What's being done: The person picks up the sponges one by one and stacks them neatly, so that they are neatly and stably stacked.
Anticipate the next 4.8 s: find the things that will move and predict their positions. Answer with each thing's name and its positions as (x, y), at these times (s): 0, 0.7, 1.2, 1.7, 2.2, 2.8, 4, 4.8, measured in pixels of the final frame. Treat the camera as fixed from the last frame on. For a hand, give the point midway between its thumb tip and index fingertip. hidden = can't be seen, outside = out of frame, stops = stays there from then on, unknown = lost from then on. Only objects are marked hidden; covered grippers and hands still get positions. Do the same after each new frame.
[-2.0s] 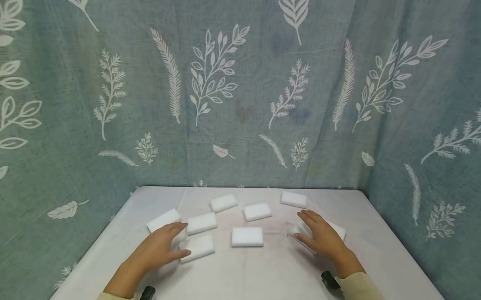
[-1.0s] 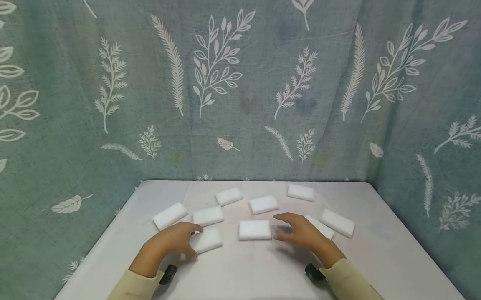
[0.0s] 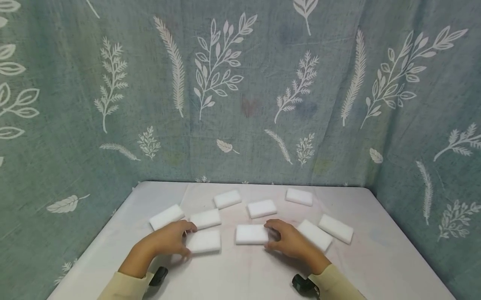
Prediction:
white rectangular sponge: (252, 234) (253, 235) (260, 245) (259, 254) stops
white rectangular sponge: (204, 242) (221, 228) (239, 227) (251, 239) (257, 240) (258, 242) stops
left hand: (186, 243) (202, 228) (219, 227) (232, 236) (237, 237) (238, 238) (236, 245) (235, 242)
right hand: (255, 235) (255, 232) (261, 242) stops

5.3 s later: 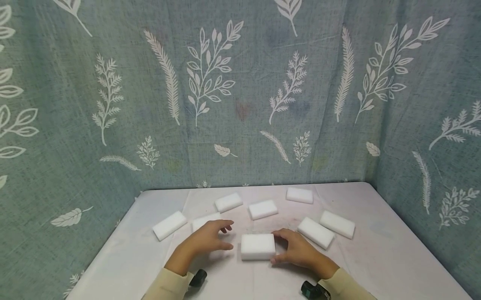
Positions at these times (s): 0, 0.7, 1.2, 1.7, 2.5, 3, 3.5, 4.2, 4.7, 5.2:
white rectangular sponge: (205, 221) (205, 221) (205, 221) (208, 223) (209, 223) (213, 221) (218, 219) (230, 223) (241, 228) (252, 234)
left hand: (225, 234) (207, 222) (197, 217) (193, 221) (194, 224) (197, 221) (203, 220) (214, 224) (224, 229) (235, 235)

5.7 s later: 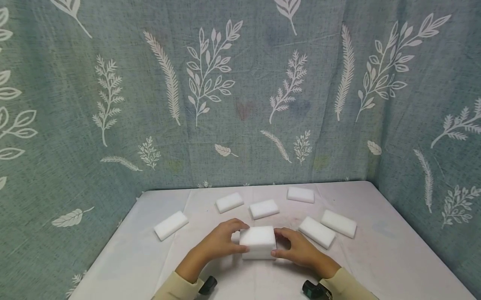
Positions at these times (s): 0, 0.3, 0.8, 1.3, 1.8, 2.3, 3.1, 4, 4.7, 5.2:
left hand: (241, 238) (243, 239) (243, 239) (243, 240) (243, 241) (242, 241) (242, 241) (208, 220) (175, 215) (164, 218)

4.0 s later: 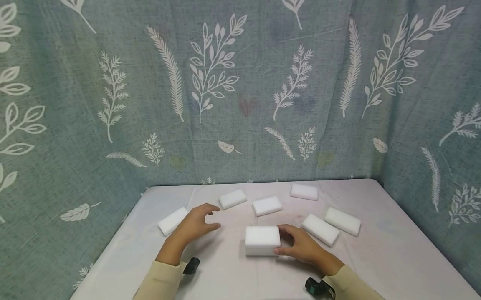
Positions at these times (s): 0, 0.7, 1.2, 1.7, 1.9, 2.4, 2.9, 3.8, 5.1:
white rectangular sponge: (172, 221) (172, 221) (172, 221) (177, 218) (178, 218) (189, 207) (218, 205) (237, 217) (252, 225)
left hand: (212, 217) (179, 211) (168, 214) (164, 220) (164, 221) (175, 210) (204, 207) (224, 218) (239, 226)

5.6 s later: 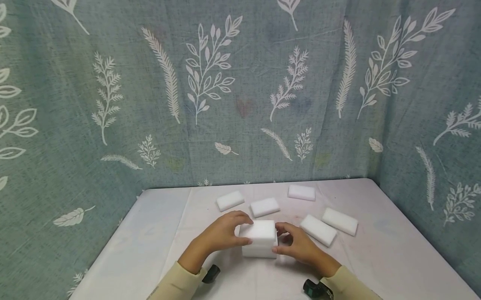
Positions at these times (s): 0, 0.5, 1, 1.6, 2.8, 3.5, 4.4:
left hand: (243, 232) (245, 234) (246, 234) (246, 235) (243, 234) (229, 218) (217, 206)

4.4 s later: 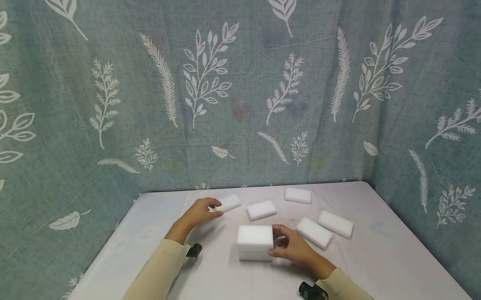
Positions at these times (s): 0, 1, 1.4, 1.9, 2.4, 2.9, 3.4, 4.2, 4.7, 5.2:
white rectangular sponge: (228, 203) (228, 203) (228, 203) (228, 202) (228, 202) (231, 200) (234, 201) (234, 201) (234, 201) (238, 200)

